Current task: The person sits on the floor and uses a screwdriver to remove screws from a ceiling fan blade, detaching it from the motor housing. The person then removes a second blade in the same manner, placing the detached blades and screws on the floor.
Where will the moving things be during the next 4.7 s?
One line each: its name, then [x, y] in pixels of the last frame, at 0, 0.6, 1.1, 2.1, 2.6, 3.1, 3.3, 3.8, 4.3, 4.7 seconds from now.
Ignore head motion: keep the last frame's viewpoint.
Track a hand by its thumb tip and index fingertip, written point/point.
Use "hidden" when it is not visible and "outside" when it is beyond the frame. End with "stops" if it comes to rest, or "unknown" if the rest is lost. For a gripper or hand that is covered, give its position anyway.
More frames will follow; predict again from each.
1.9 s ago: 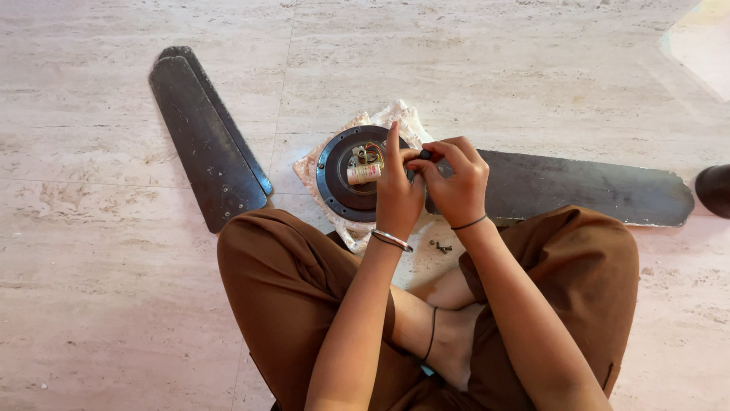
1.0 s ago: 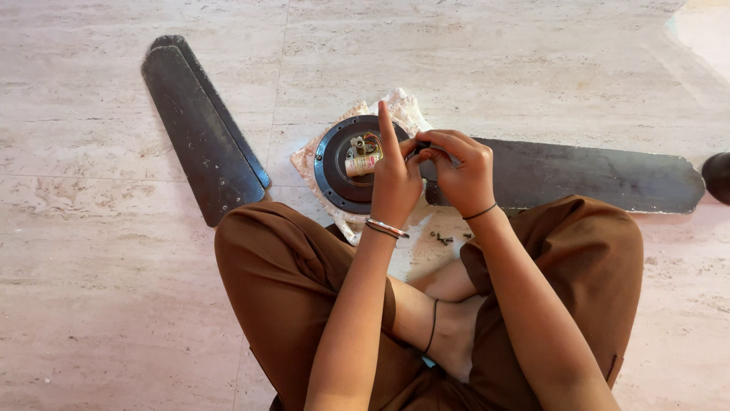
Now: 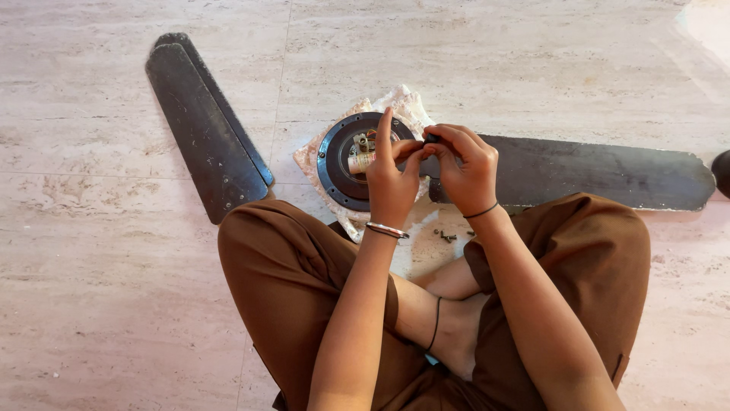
left hand: [420, 150]/[384, 107] [420, 153]/[387, 108] [414, 156]/[382, 107] [422, 156]/[387, 110] [420, 158]/[379, 108] [412, 160]/[374, 113] [423, 157]/[386, 113] [413, 155]/[372, 120] [429, 160]/[403, 111] [419, 155]/[394, 114]
right hand: [434, 140]/[432, 127] [431, 145]/[426, 128] [430, 145]/[419, 129] [439, 147]/[431, 135] [430, 151]/[421, 132] [436, 148]/[422, 133] [443, 146]/[433, 133] [426, 163]/[417, 131] [443, 149]/[440, 134] [439, 152]/[424, 131]

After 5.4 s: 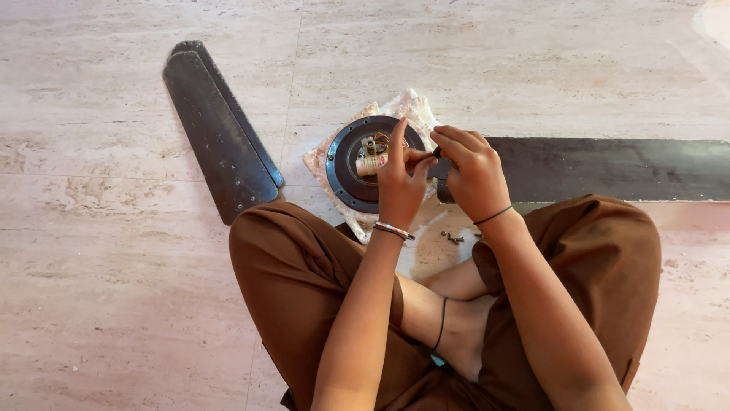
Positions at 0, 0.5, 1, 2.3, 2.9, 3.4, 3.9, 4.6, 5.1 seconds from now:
black-handled screwdriver: [437, 154] [426, 157] [412, 162] [415, 164] [417, 169] [421, 163] [409, 166] [416, 168] [426, 169]
left hand: [430, 158]/[403, 118] [437, 164]/[416, 127] [421, 169]/[402, 130] [433, 177]/[423, 162] [439, 177]/[404, 151] [444, 170]/[415, 139] [391, 140]/[401, 164] [398, 148]/[406, 172] [426, 149]/[424, 176]
right hand: [457, 159]/[432, 132] [443, 162]/[422, 135] [437, 166]/[437, 154] [421, 171]/[428, 168] [401, 153]/[418, 169] [442, 140]/[438, 165] [482, 179]/[471, 188] stops

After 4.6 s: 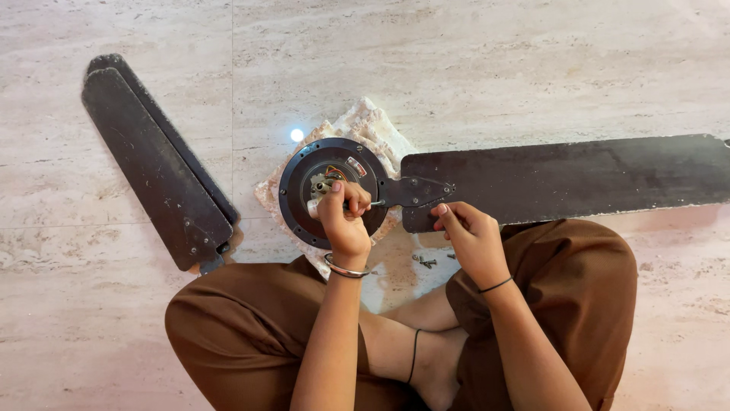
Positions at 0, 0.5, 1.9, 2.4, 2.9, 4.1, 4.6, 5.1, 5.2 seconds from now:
black-handled screwdriver: [360, 204] [372, 205] [338, 204] [305, 221] [310, 221] [341, 267] [312, 274] [383, 260] [376, 256]
long dark fan blade: [561, 180] [561, 180] [561, 180] [576, 177] [579, 174] [539, 177] stops
left hand: [336, 184]/[350, 209] [368, 182]/[372, 211] [342, 172]/[352, 204] [325, 204]/[318, 219] [336, 207]/[319, 226] [369, 253]/[372, 255] [345, 254]/[349, 258] [403, 249]/[399, 252] [394, 239]/[393, 241]
right hand: [440, 207]/[433, 213] [440, 212]/[434, 216] [464, 207]/[457, 213] [523, 185]/[547, 184] [511, 202]/[505, 201] [467, 209]/[481, 202] [420, 268]/[429, 257] [421, 277]/[417, 276] [422, 270]/[409, 264]

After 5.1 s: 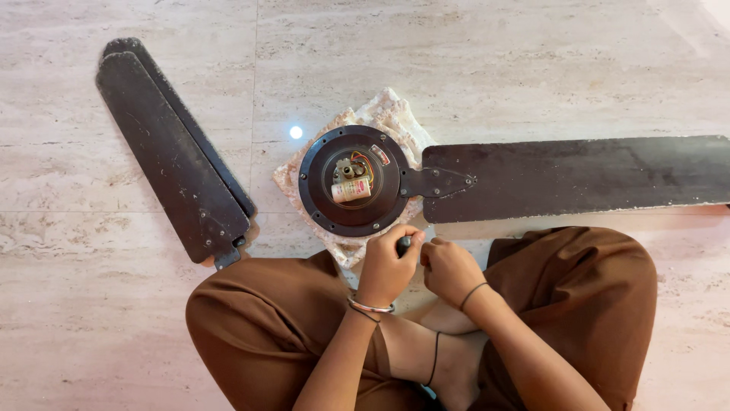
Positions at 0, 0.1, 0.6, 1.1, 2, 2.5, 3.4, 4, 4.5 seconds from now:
black-handled screwdriver: [403, 244] [399, 238] [392, 223] [436, 237] [427, 226] [423, 226] stops
small dark screw: hidden [432, 251] [420, 160] [408, 164] [401, 165] [404, 167] stops
left hand: [425, 233]/[419, 237] [419, 221]/[417, 224] [404, 199]/[405, 206] [450, 230]/[437, 241] [438, 221]/[430, 229] [436, 220]/[434, 220] [436, 217]/[429, 234] stops
right hand: [432, 266]/[428, 265] [436, 257]/[423, 252] [429, 161]/[423, 153] [419, 163]/[412, 156] [413, 172]/[400, 160] [412, 173]/[403, 164] [406, 171]/[408, 166] [411, 166]/[412, 159] [491, 140]/[499, 152]

